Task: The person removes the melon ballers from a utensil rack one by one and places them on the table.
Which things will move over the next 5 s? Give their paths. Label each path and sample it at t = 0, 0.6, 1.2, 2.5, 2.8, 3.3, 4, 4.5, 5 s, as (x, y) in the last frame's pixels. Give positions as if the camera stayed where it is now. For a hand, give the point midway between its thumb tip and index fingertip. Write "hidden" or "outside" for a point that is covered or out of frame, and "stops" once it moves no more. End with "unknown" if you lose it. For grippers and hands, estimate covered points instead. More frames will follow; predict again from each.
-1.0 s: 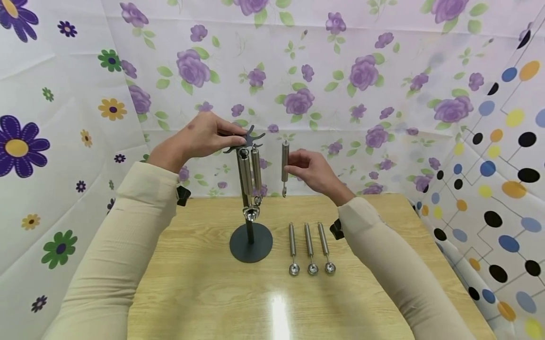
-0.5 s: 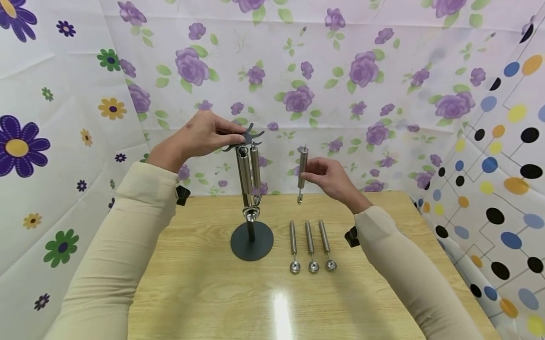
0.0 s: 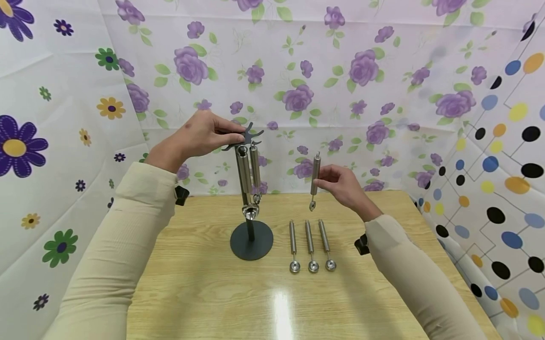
steel melon baller with oval scoop: (315, 181) (325, 187) (334, 197) (341, 226) (340, 232) (340, 238) (338, 241) stops
right hand: (310, 179) (320, 187) (330, 196) (339, 220) (338, 226) (337, 229) (334, 233) stops

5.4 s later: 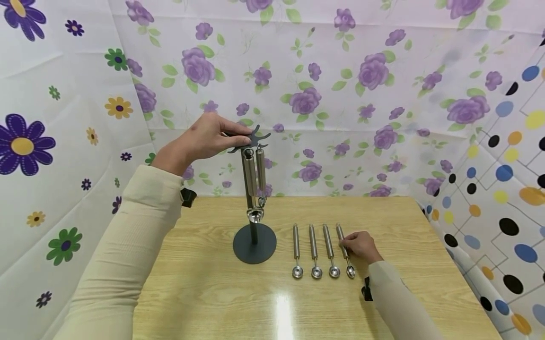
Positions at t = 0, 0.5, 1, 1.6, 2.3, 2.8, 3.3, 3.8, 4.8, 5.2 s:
steel melon baller with small round scoop: (261, 176) (261, 176) (261, 176) (261, 176) (261, 176) (262, 175) (268, 173) (281, 175) (321, 191) (334, 197)
right hand: (338, 242) (341, 220) (326, 202) (306, 182) (269, 169) (258, 172) (264, 172) (278, 174) (317, 189) (329, 195)

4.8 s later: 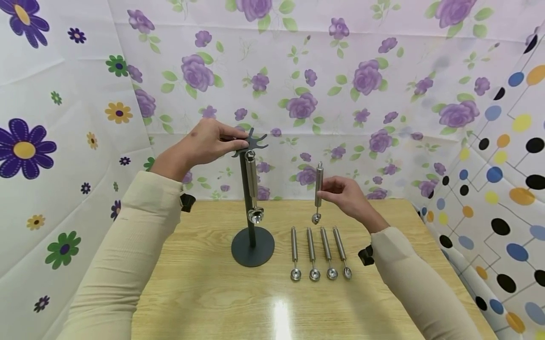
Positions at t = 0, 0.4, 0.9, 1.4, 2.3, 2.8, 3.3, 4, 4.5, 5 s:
steel melon baller with small round scoop: (318, 193) (331, 199) (345, 206) (355, 216) (359, 237) (358, 243) (354, 244) (350, 247) (350, 246) (357, 248)
right hand: (314, 191) (326, 197) (340, 204) (350, 214) (355, 230) (354, 236) (350, 238) (348, 243) (349, 244) (345, 226)

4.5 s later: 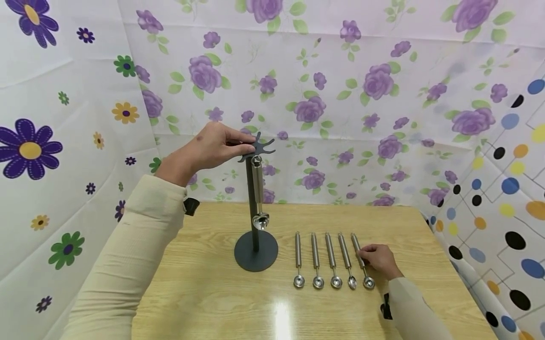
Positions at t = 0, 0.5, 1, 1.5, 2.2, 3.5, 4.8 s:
large steel melon baller: (259, 193) (259, 193) (259, 193) (259, 193) (259, 193) (262, 186) (277, 183)
right hand: (355, 251) (352, 232) (336, 218) (316, 202) (295, 186) (259, 180) (274, 178)

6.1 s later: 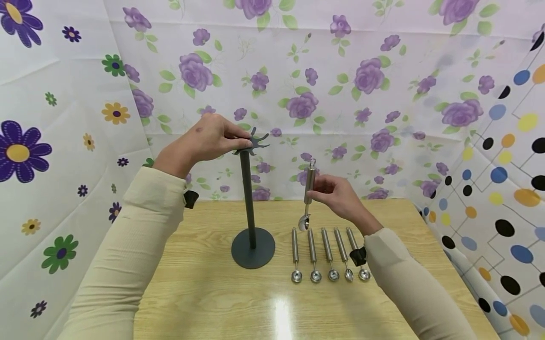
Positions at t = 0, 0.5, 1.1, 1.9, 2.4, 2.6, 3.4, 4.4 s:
large steel melon baller: (308, 195) (325, 198) (349, 202) (370, 210) (375, 218) (377, 221) (379, 238) (373, 252)
right hand: (303, 191) (320, 194) (342, 197) (363, 202) (368, 210) (370, 212) (370, 224) (363, 238)

